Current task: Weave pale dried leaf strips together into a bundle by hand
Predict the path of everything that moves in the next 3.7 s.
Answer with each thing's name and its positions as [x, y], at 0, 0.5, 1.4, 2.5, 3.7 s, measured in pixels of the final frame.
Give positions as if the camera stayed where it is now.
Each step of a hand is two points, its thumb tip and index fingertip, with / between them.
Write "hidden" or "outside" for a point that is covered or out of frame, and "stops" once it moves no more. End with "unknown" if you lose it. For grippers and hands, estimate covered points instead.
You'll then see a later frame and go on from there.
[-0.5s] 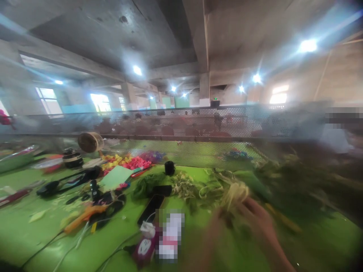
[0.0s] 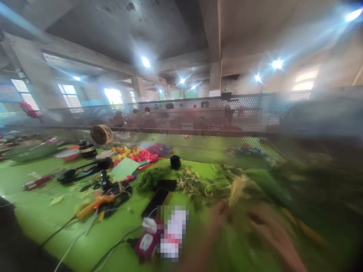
bundle of pale dried leaf strips: [235, 196] [244, 211] [239, 212] [235, 206] [237, 208]
right hand: [249, 223]/[244, 217] [252, 213]/[252, 219] [252, 214]/[247, 213] [235, 227]/[231, 224] [247, 216]/[247, 214]

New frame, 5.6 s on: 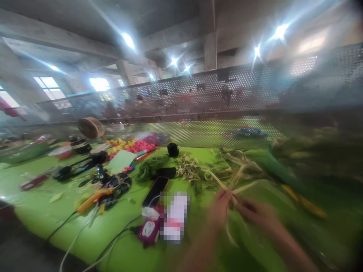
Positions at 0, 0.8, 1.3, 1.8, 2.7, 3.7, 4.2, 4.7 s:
bundle of pale dried leaf strips: [233, 193] [239, 196] [228, 187] [228, 185] [231, 187] [244, 198] [243, 199] [245, 202]
left hand: [232, 190]/[235, 197] [241, 198]/[243, 205] [225, 187]/[230, 190] [228, 188]/[232, 190] [232, 190]/[235, 195] [248, 202]/[250, 212] [245, 202]/[245, 212] [249, 208]/[250, 212]
right hand: [238, 204]/[239, 211] [244, 196]/[244, 205] [238, 201]/[238, 201] [234, 211]/[224, 204] [245, 198]/[240, 195] [247, 197]/[246, 199] unknown

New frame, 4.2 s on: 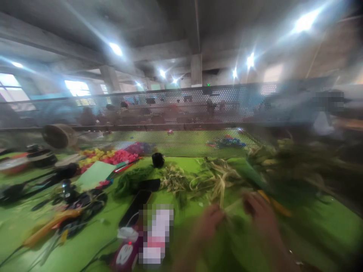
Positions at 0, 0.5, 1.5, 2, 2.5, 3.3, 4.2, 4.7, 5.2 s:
bundle of pale dried leaf strips: [225, 207] [226, 210] [210, 194] [209, 194] [210, 194] [210, 193] [210, 192] [208, 194] [211, 193]
left hand: [226, 210]/[226, 220] [229, 215]/[231, 220] [211, 197]/[214, 195] [210, 196]/[213, 195] [212, 198]/[215, 196] [212, 197]/[214, 197] [212, 199]/[215, 196] [208, 194]/[211, 197] [214, 199]/[216, 198]

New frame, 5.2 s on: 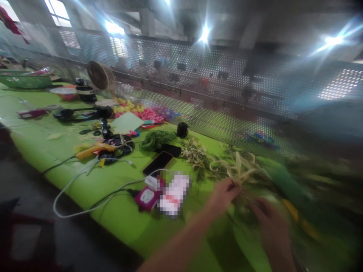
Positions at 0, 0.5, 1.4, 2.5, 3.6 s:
bundle of pale dried leaf strips: [239, 181] [237, 183] [239, 183] [246, 191] [244, 189]
left hand: [242, 189]/[242, 188] [241, 184]/[239, 184] [243, 186]/[240, 188] [250, 195]/[243, 190] [246, 200]/[239, 191]
right hand: [249, 202]/[248, 200] [242, 204]/[240, 203] [255, 198]/[253, 200] [249, 203]/[243, 201] [254, 203]/[247, 195]

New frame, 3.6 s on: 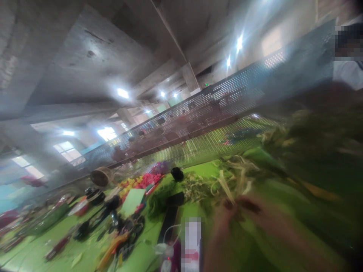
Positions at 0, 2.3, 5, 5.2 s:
bundle of pale dried leaf strips: [233, 199] [233, 200] [248, 204] [248, 205]
right hand: [243, 208]/[237, 204] [243, 206]/[242, 209] [248, 201]/[252, 205] [251, 199]/[254, 202]

